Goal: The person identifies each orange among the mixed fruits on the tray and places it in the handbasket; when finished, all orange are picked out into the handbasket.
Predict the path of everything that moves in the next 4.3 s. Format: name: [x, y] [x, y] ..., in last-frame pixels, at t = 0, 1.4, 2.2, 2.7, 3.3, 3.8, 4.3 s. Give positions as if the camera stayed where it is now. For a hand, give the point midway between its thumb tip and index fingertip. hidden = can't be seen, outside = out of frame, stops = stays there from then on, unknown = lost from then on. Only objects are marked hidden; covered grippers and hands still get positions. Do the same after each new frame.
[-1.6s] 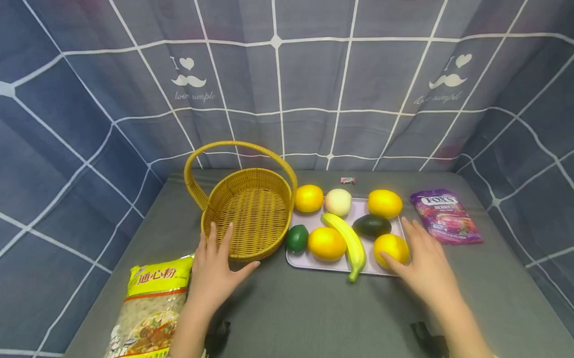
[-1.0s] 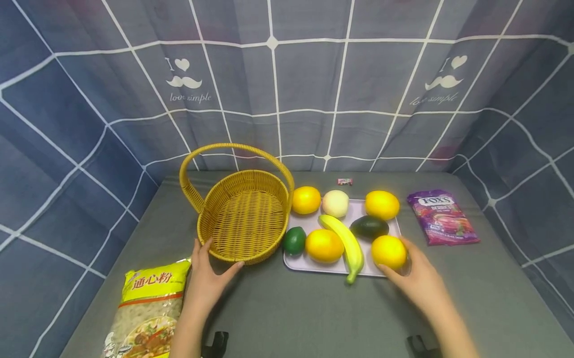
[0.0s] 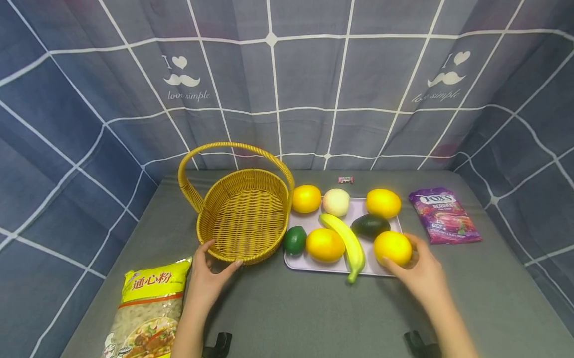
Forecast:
orange: [393, 249] [288, 225] [251, 222] [250, 231] [242, 239] stops
right hand: [396, 248] [288, 226] [247, 221] [247, 232] [245, 234] [262, 231] [316, 229]

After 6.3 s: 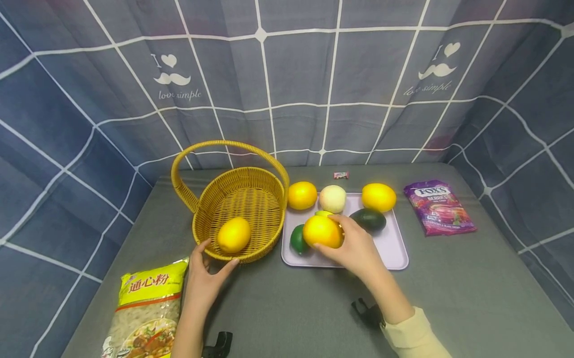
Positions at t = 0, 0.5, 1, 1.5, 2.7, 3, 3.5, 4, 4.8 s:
orange: [322, 233] [310, 222] [275, 220] [253, 224] [259, 221] [265, 200] [262, 210] stops
right hand: [321, 233] [309, 222] [273, 221] [248, 224] [251, 228] [251, 225] [268, 212] [319, 185] [387, 178]

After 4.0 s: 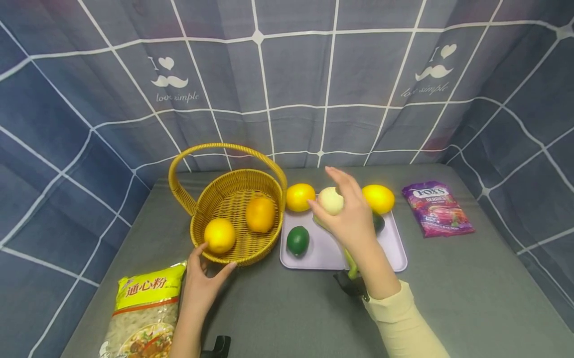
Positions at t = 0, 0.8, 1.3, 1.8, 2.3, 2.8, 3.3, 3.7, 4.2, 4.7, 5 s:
orange: [378, 199] [378, 199] [378, 199] [376, 198] [377, 198] [377, 192] [364, 187] [333, 193] [287, 209] [254, 224] [252, 226]
right hand: [316, 186] [385, 179] [385, 189] [380, 192] [381, 194] [382, 188] [369, 183] [335, 189] [285, 207] [252, 221] [249, 225]

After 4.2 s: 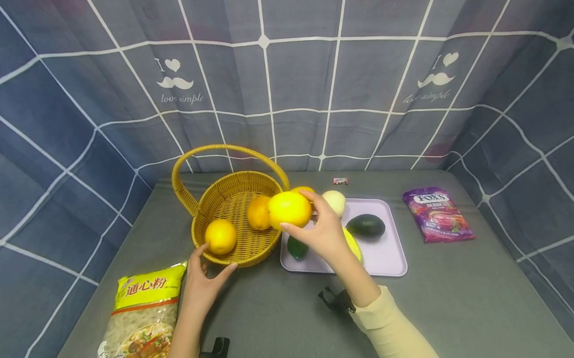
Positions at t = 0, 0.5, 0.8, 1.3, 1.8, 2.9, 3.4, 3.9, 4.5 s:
orange: [290, 211] [257, 225] [254, 228] [250, 238] [254, 236] stops
right hand: [288, 209] [255, 223] [250, 226] [248, 231] [252, 226] [302, 185] [300, 190] [296, 192] [293, 196]

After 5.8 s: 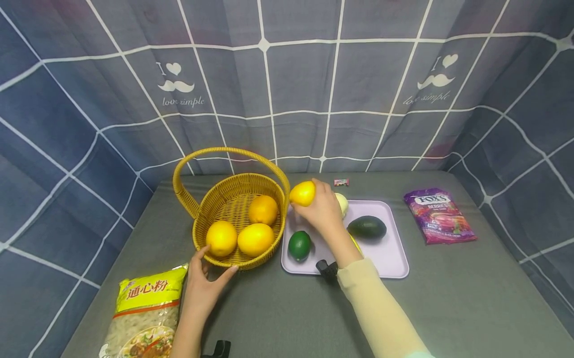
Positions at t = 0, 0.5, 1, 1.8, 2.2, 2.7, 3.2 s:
orange: [303, 194] [309, 186] [305, 185] [263, 201] [250, 202] [243, 201] [233, 209]
right hand: [301, 192] [308, 183] [304, 181] [258, 198] [245, 199] [238, 198] [228, 205]

